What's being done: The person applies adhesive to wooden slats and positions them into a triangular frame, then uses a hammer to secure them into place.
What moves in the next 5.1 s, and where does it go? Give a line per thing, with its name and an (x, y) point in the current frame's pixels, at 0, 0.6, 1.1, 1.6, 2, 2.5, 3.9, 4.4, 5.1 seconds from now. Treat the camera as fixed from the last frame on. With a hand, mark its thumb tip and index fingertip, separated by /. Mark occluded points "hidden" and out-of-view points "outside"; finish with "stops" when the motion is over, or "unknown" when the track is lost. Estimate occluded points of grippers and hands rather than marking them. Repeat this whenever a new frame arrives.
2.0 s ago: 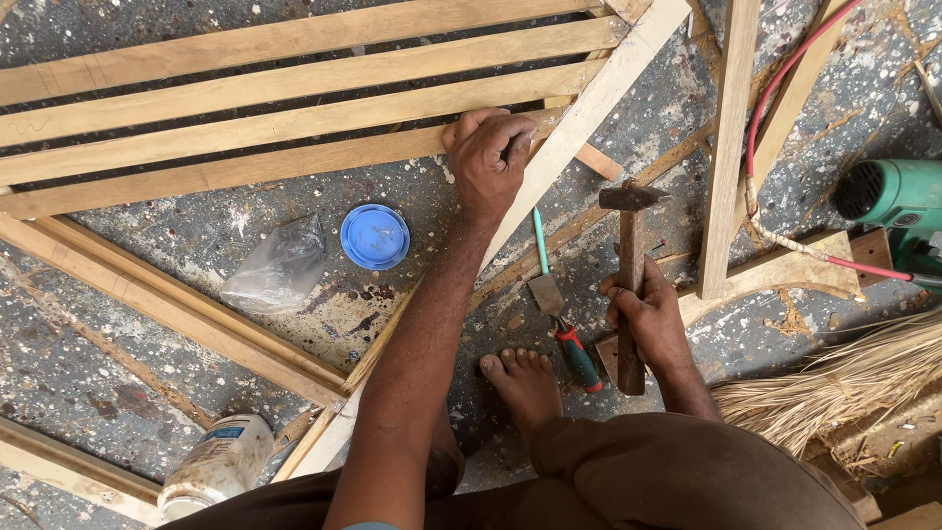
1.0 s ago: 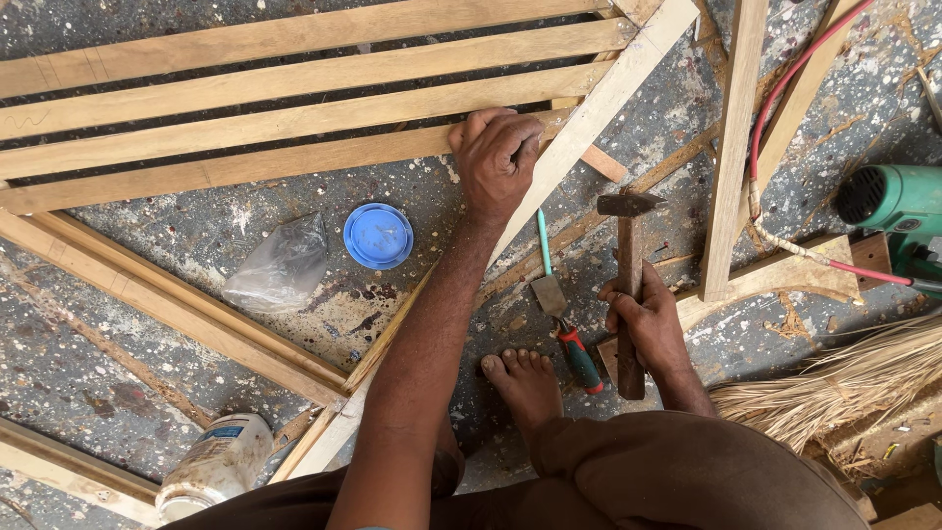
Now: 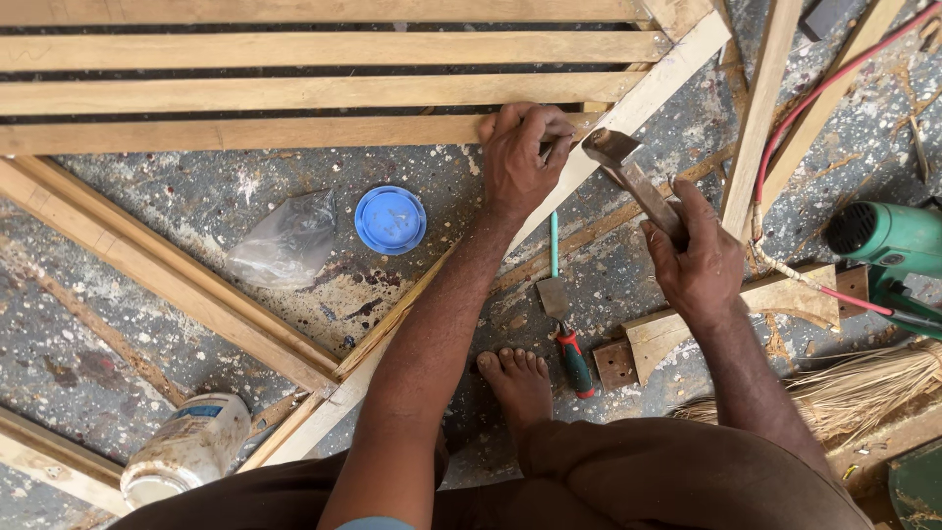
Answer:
hammer with wooden handle: (648, 196) (631, 175) (644, 162) (666, 241) (656, 310) (656, 310) (679, 250) (649, 179) (671, 171)
left hand: (572, 135)/(565, 118) (572, 133)/(565, 115) (576, 132)/(568, 112) (572, 147)/(563, 109) (539, 229)/(513, 163) (539, 231)/(512, 167) (559, 147)/(557, 127) stops
right hand: (646, 223)/(677, 183) (646, 199)/(648, 176) (650, 188)/(656, 165) (662, 258)/(680, 226) (618, 195)/(648, 154) (609, 172)/(617, 146) (655, 281)/(687, 250) (670, 198)/(669, 182) (677, 198)/(693, 175)

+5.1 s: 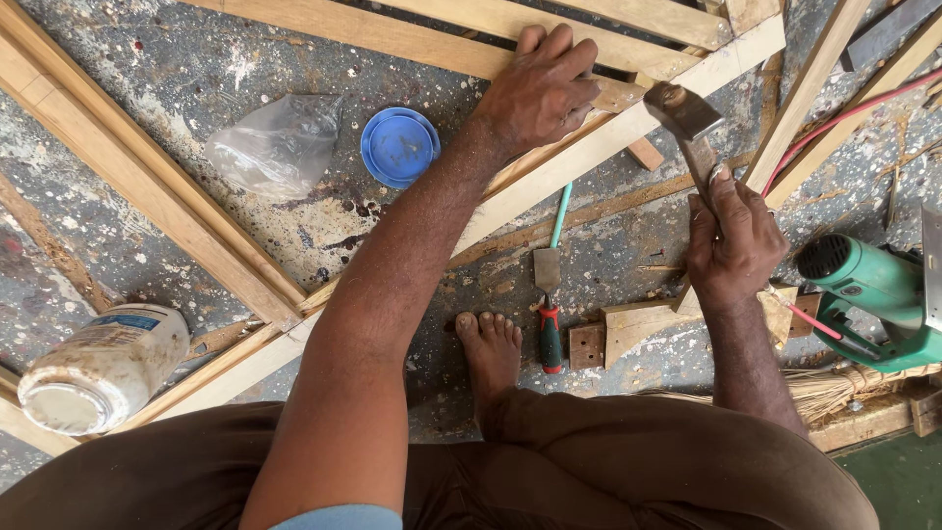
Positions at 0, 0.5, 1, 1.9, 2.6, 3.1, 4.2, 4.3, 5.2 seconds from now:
hammer with wooden handle: (701, 162) (659, 157) (668, 142) (666, 147) (647, 149) (656, 150) (689, 183) (652, 151) (699, 178)
right hand: (696, 192)/(719, 171) (670, 180)/(677, 163) (677, 172)/(683, 156) (673, 176)/(680, 166) (661, 175)/(665, 165) (660, 177)/(668, 164) (667, 193)/(686, 181) (652, 180)/(667, 164) (665, 195)/(687, 171)

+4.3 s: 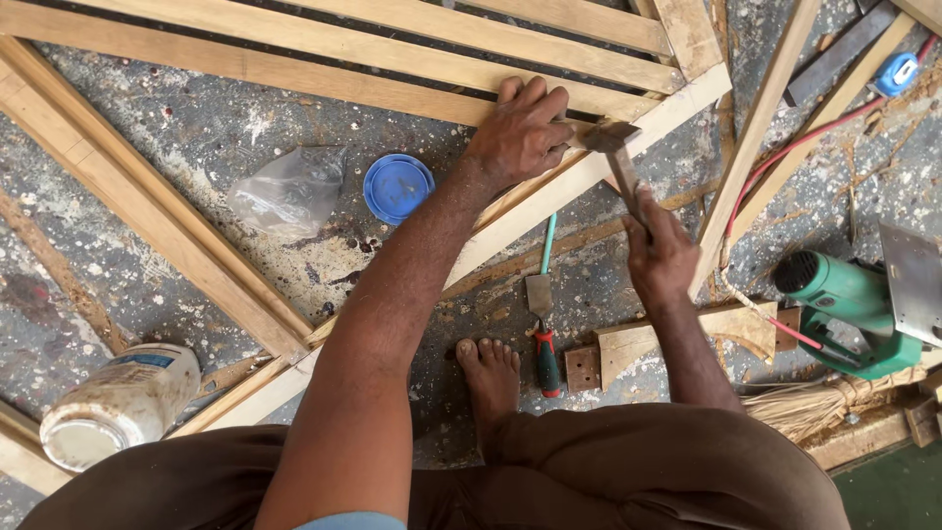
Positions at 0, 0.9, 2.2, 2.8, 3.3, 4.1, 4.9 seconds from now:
hammer with wooden handle: (627, 183) (670, 204) (601, 304) (601, 296) (601, 298) (600, 299) (597, 308)
clear plastic bag of nails: (291, 191) (291, 191) (291, 191) (292, 183) (314, 177) (306, 182) (303, 186)
left hand: (565, 158)/(567, 137) (565, 156)/(566, 140) (537, 116)/(536, 124) (293, 231)/(297, 223) (309, 191)/(279, 201) (297, 182)/(286, 199) (307, 194)/(284, 210)
right hand: (630, 208)/(642, 193) (642, 221)/(659, 198) (599, 306)/(611, 284) stops

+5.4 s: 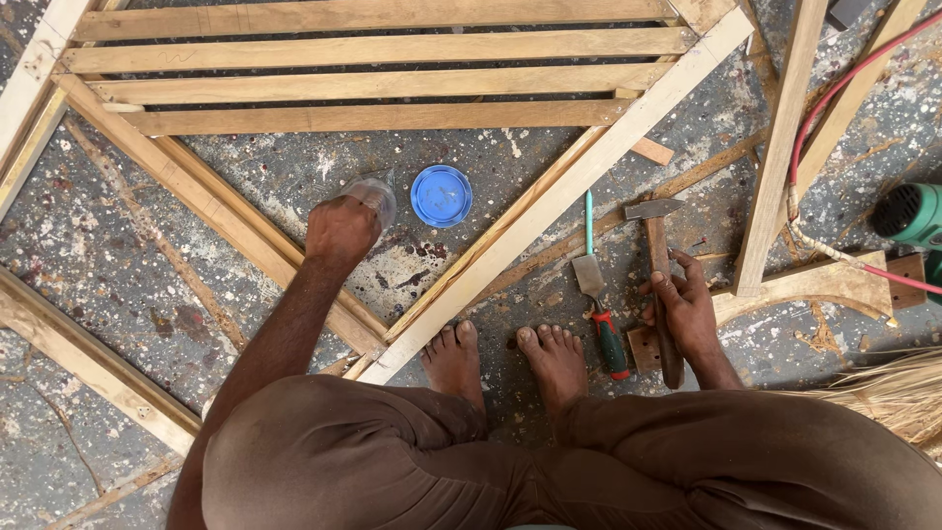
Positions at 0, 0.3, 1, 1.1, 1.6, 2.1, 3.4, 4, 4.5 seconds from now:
hammer with wooden handle: (661, 277) (661, 274) (660, 279) (659, 278) (660, 280) (658, 277) (725, 179) (725, 179) (704, 224)
left hand: (373, 207)/(366, 206) (368, 207)/(360, 222) (374, 162)/(374, 134) (441, 151)/(448, 146) (614, 109)/(616, 96) (605, 113)/(609, 105) (591, 120)/(591, 118) (610, 112)/(612, 103) (615, 108)/(614, 100)
right hand: (658, 276)/(673, 253) (659, 275)/(673, 252) (654, 277)/(668, 254) (653, 278)/(668, 254) (648, 281)/(666, 258) (645, 283)/(661, 262) (633, 53)/(636, 46) (662, 218)/(669, 205) (695, 236)/(708, 231)

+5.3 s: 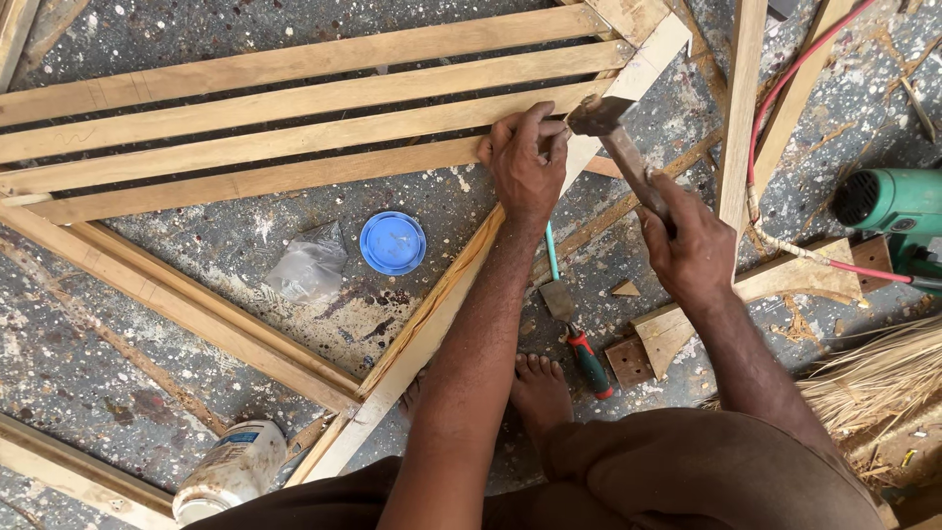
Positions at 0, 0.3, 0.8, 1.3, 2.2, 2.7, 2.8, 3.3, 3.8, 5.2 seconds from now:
hammer with wooden handle: (630, 165) (619, 165) (627, 164) (638, 152) (623, 153) (651, 178) (618, 166) (613, 159) (652, 175) (607, 167)
left hand: (567, 131)/(551, 102) (566, 131)/(548, 102) (567, 126)/(551, 99) (578, 131)/(553, 97) (574, 186)/(537, 120) stops
right hand: (643, 210)/(659, 178) (640, 204)/(644, 177) (646, 197)/(651, 172) (654, 191)/(663, 169) (641, 185)/(646, 172) (651, 193)/(658, 179) (640, 181)/(644, 170) (631, 185)/(637, 174) (644, 193)/(652, 182) (618, 199)/(631, 173)

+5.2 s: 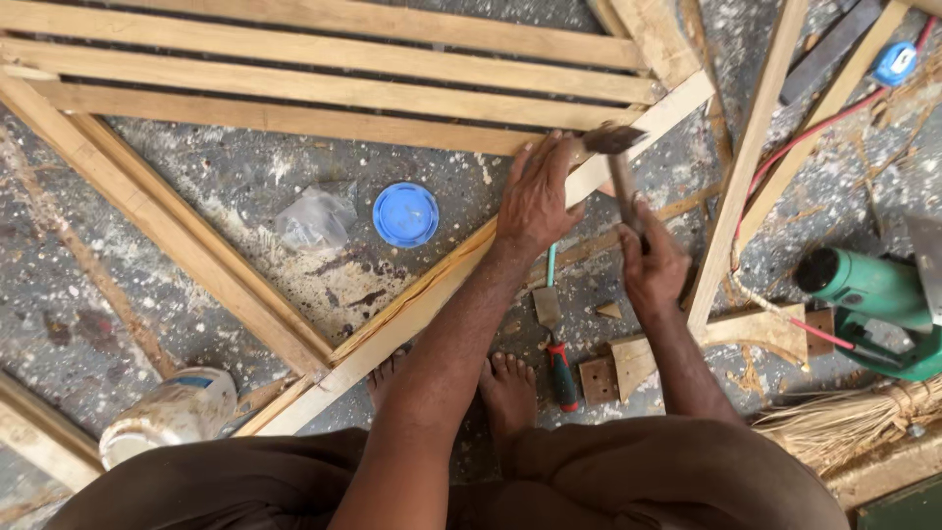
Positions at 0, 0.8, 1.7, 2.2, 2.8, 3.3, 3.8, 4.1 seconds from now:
hammer with wooden handle: (623, 188) (651, 236) (614, 295) (607, 301) stops
left hand: (580, 207)/(562, 133) (585, 204)/(568, 134) (325, 205)/(318, 198) (290, 199)/(283, 196) (573, 152)/(571, 142) (582, 145)/(581, 135) (575, 149)/(575, 141) (574, 151)/(574, 142)
right hand: (620, 225)/(637, 203) (635, 259)/(661, 237) (613, 306)/(622, 282) (607, 310)/(616, 285) (609, 311)/(619, 286) (610, 309)/(617, 284) (609, 314)/(614, 293) (609, 313)/(614, 292)

